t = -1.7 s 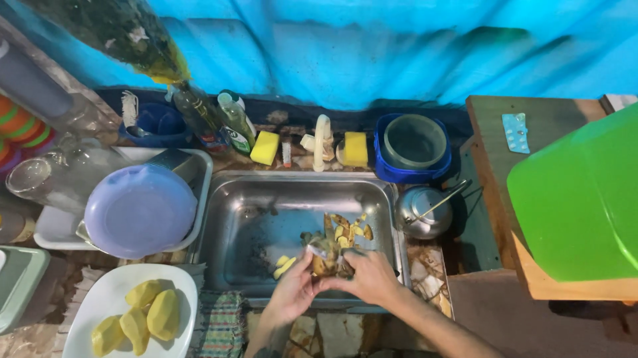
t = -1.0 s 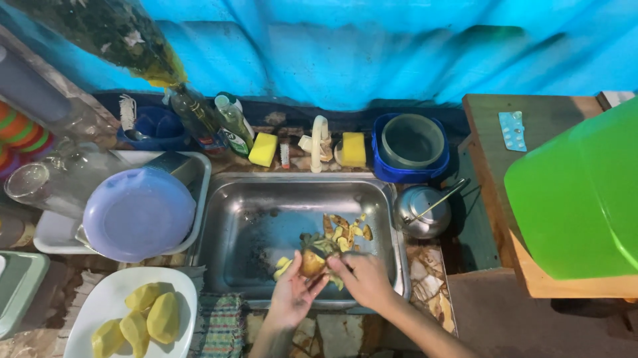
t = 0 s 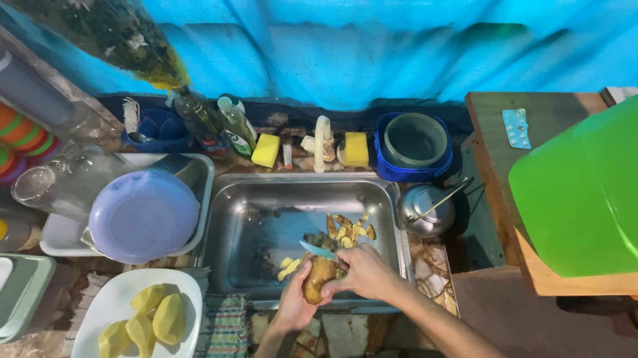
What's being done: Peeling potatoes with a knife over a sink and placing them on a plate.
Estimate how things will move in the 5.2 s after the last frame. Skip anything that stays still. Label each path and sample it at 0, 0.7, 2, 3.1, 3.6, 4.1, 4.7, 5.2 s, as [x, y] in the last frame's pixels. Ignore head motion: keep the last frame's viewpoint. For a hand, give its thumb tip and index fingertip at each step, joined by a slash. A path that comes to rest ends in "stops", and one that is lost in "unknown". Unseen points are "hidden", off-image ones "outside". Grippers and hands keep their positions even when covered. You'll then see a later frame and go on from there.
potato: [318, 279] [319, 273] [303, 273] [316, 284] [322, 272] [321, 263] [320, 268] [307, 274]
small knife with black handle: [332, 257] [333, 264] [333, 253] [326, 269] [330, 250] [334, 275] [336, 285] [325, 260]
left hand: [305, 262]/[321, 255] [306, 259]/[318, 250] [291, 258]/[307, 262] [307, 265]/[327, 255] [309, 259]/[324, 247] [306, 256]/[320, 248] [308, 255]/[323, 254] [296, 264]/[302, 258]
right hand: [323, 297]/[352, 273] [318, 295]/[346, 284] [321, 277]/[344, 274] [323, 279]/[346, 291] [320, 304]/[354, 273] [318, 293]/[348, 282] [321, 300]/[348, 289] [330, 268]/[340, 281]

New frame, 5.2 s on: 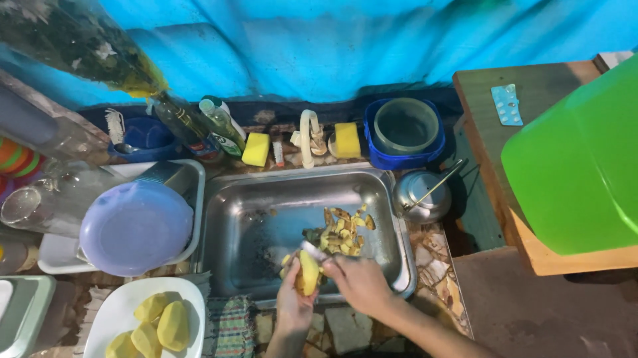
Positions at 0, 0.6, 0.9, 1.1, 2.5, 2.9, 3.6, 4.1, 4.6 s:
small knife with black handle: [323, 258] [339, 248] [324, 258] [322, 260] [331, 267] [331, 264] [333, 280] [332, 258] [328, 259]
left hand: [295, 264]/[301, 257] [289, 267]/[306, 257] [290, 265]/[311, 263] [293, 264]/[313, 262] [302, 256]/[321, 248] [302, 256]/[323, 261] [299, 262]/[316, 253] [281, 259]/[303, 254] [297, 259]/[319, 260]
right hand: [328, 265]/[340, 277] [337, 250]/[349, 258] [312, 290]/[340, 274] [311, 290]/[331, 283] [317, 284]/[350, 279] [314, 306]/[348, 275] [319, 294]/[346, 286] [321, 283]/[345, 274] [319, 312]/[349, 280]

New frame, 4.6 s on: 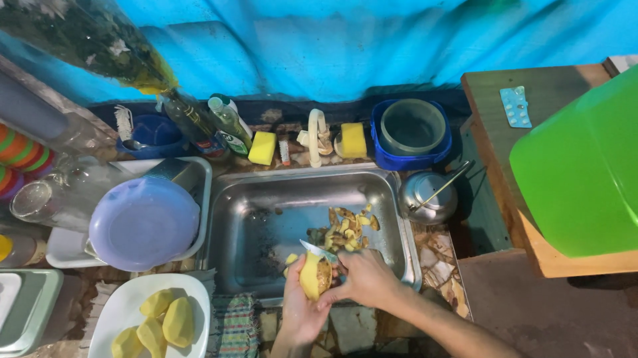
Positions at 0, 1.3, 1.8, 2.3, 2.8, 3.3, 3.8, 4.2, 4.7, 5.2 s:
potato: [315, 276] [313, 268] [313, 269] [313, 275] [313, 270] [302, 269] [314, 279] [316, 284] [319, 277] [321, 269]
small knife with black handle: [332, 258] [332, 273] [329, 285] [329, 259] [330, 281] [331, 253] [329, 253] [329, 265] [332, 265] [333, 286]
left hand: [301, 256]/[323, 258] [300, 256]/[317, 254] [298, 260]/[312, 256] [298, 260]/[319, 260] [293, 268]/[309, 262] [284, 262]/[300, 256] [300, 266]/[321, 258] [302, 267]/[322, 257] [305, 260]/[328, 260] [303, 257]/[326, 252]
right hand: [322, 309]/[353, 279] [316, 300]/[343, 283] [315, 297]/[344, 294] [313, 313]/[343, 270] [313, 306]/[347, 291] [343, 250]/[348, 280] [315, 288]/[345, 271] [316, 290]/[346, 287] [314, 311]/[347, 281] [316, 307]/[348, 285]

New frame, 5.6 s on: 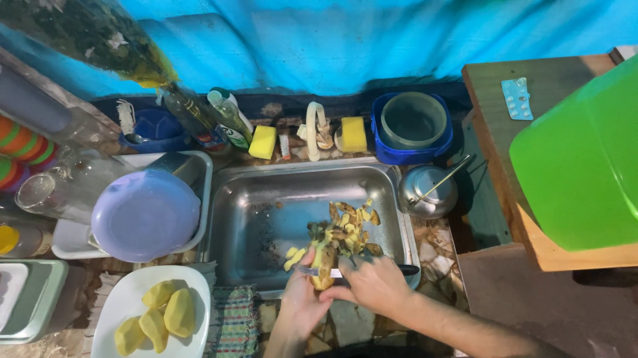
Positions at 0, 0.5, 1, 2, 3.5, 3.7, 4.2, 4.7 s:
potato: [323, 266] [306, 267] [293, 275] [308, 279] [311, 276] [310, 271] [311, 276] [301, 272]
small knife with black handle: [337, 272] [336, 264] [329, 249] [325, 256] [326, 276] [324, 289] [321, 261] [330, 263]
left hand: [311, 248]/[331, 248] [290, 256]/[307, 249] [278, 257]/[299, 246] [295, 260]/[315, 256] [295, 262]/[311, 258] [295, 257]/[311, 258] [298, 257]/[315, 254] [290, 254]/[305, 251]
right hand: [324, 298]/[349, 268] [332, 269]/[347, 281] [334, 247]/[352, 275] [310, 316]/[341, 273] [308, 308]/[341, 285] [307, 303]/[333, 289] [310, 309]/[343, 273] [314, 290]/[336, 266]

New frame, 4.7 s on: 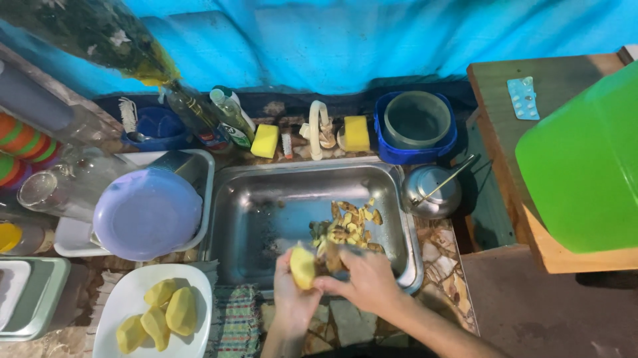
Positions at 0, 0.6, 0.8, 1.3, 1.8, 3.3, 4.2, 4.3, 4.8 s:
potato: [303, 267] [290, 269] [301, 270] [312, 274] [311, 264] [318, 264] [312, 234] [318, 219] [329, 187]
small knife with black handle: [333, 259] [333, 245] [317, 245] [321, 253] [326, 273] [334, 275] [317, 133] [303, 129] [317, 144]
left hand: [292, 250]/[307, 246] [270, 251]/[289, 248] [286, 248]/[311, 249] [300, 250]/[321, 249] [297, 247]/[316, 244] [302, 256]/[318, 249] [296, 225]/[313, 223] [304, 209]/[320, 212] [326, 175]/[330, 173]
right hand: [316, 285]/[338, 262] [319, 277]/[346, 242] [304, 313]/[327, 246] [312, 306]/[341, 269] [309, 294]/[342, 282] [321, 284]/[345, 275] [308, 137]/[310, 118] [301, 138]/[310, 117] [320, 145]/[321, 140]

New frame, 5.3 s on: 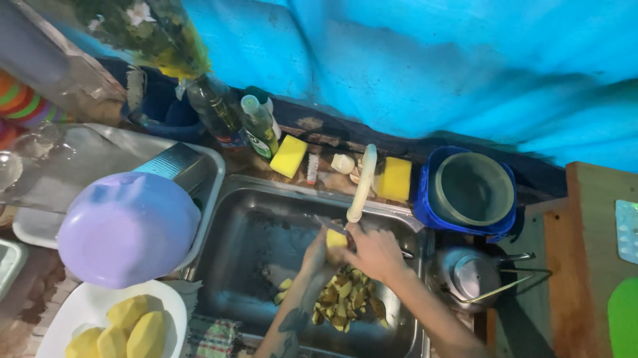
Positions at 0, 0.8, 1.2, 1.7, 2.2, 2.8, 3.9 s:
small knife with black handle: [345, 232] [344, 229] [347, 243] [344, 233] [347, 252] [351, 227] [350, 238]
left hand: [323, 226]/[337, 226] [321, 227]/[335, 218] [323, 226]/[333, 216] [316, 226]/[338, 221] [298, 231]/[330, 219] [327, 231]/[330, 220] [328, 228]/[341, 216]
right hand: [339, 240]/[350, 225] [327, 266]/[355, 238] [330, 263]/[350, 241] [330, 271]/[360, 240] [335, 261]/[354, 256] [339, 235]/[353, 230] [338, 259]/[358, 237]

